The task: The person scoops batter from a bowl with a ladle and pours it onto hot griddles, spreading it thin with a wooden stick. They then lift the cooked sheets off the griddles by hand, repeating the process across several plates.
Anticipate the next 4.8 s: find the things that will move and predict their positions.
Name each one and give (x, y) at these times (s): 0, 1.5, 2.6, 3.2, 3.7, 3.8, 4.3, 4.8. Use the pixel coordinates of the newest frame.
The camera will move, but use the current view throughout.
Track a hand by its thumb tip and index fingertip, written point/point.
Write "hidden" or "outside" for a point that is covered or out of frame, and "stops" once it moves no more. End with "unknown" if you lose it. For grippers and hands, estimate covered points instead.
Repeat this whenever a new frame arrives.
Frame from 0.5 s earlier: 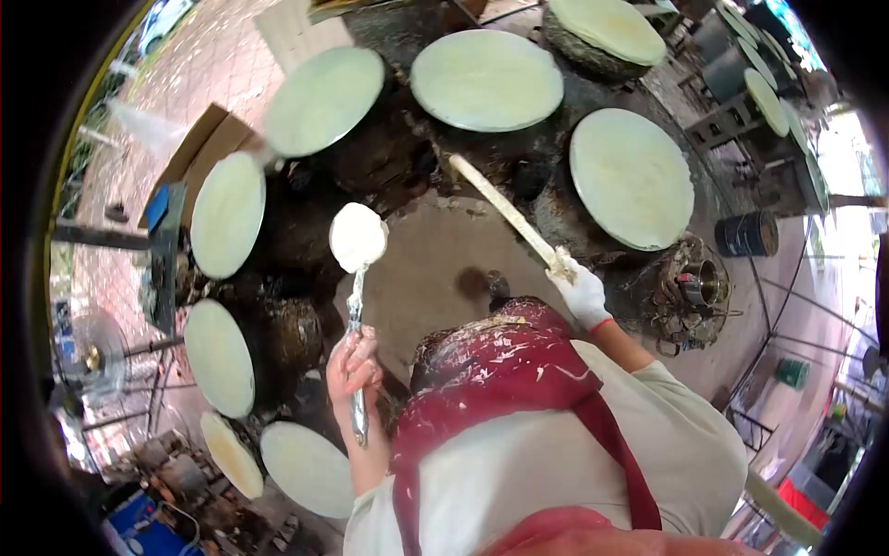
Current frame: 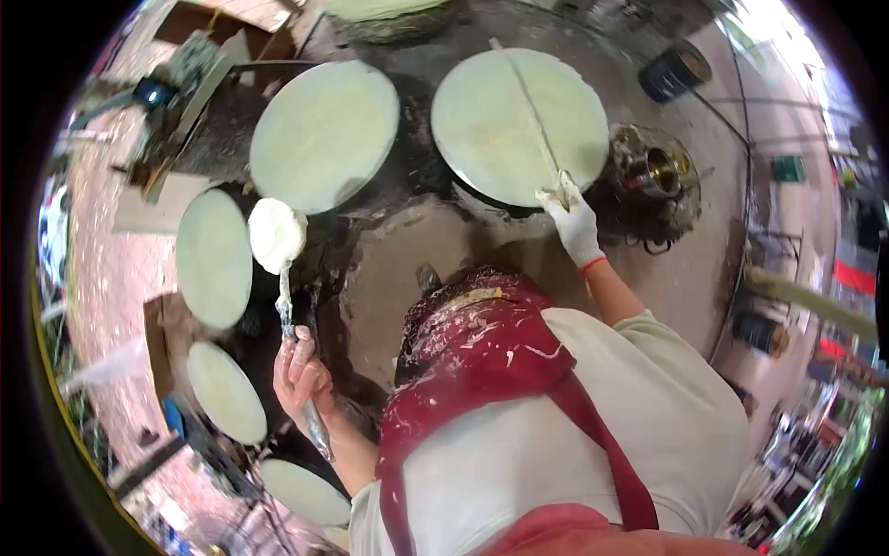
long-handled metal ladle: (285, 309) (320, 158) (213, 128) (253, 103) (532, 78) (548, 99) (459, 56) (388, 135)
long wooden spreading stick: (538, 135) (566, 39) (307, 14) outside (614, 115) (615, 130) (574, 137) (553, 118)
thin round cooked sheet: (520, 126) (520, 110) outside outside stops
left hand: (281, 343)/(297, 334) (300, 190)/(329, 171) (210, 140)/(221, 139) (250, 113)/(267, 120) (544, 86)/(545, 98) (562, 111)/(555, 121) (479, 88)/(461, 79) (408, 173)/(409, 173)
right hand: (550, 197)/(560, 178) (575, 78)/(572, 69) outside outside (622, 163)/(622, 156) (622, 180)/(628, 174) (577, 170)/(572, 172) (574, 165)/(580, 150)

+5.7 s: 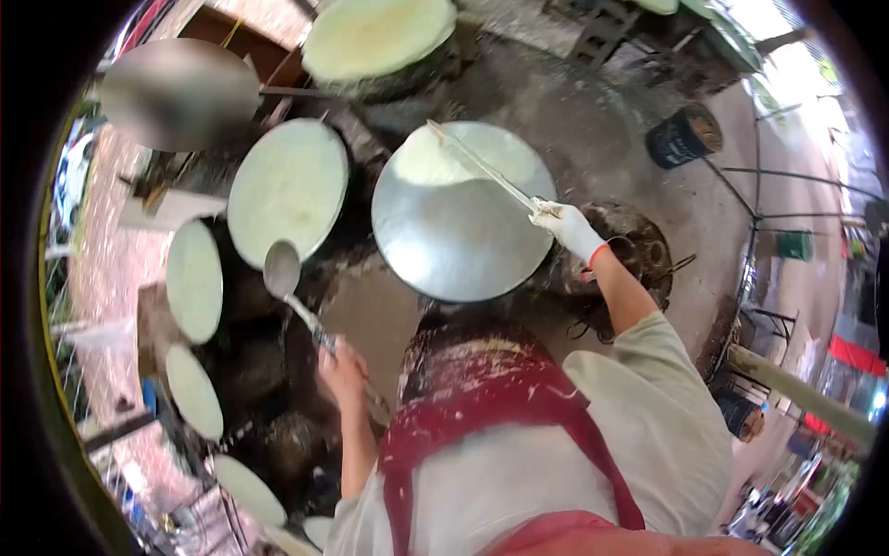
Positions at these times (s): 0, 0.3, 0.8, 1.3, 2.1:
long-handled metal ladle: (314, 325) (326, 329) (330, 311) (369, 256) (281, 338)
long wooden spreading stick: (497, 178) (495, 195) (481, 181) (467, 205) (397, 269)
left hand: (339, 338)/(345, 342) (350, 342)/(353, 347) (349, 324)/(352, 332) (369, 286)/(361, 288) (300, 367)/(301, 366)
right hand: (534, 220)/(531, 210) (533, 221)/(528, 213) (528, 203)/(521, 194) (528, 226)/(517, 214) (389, 286)/(398, 290)

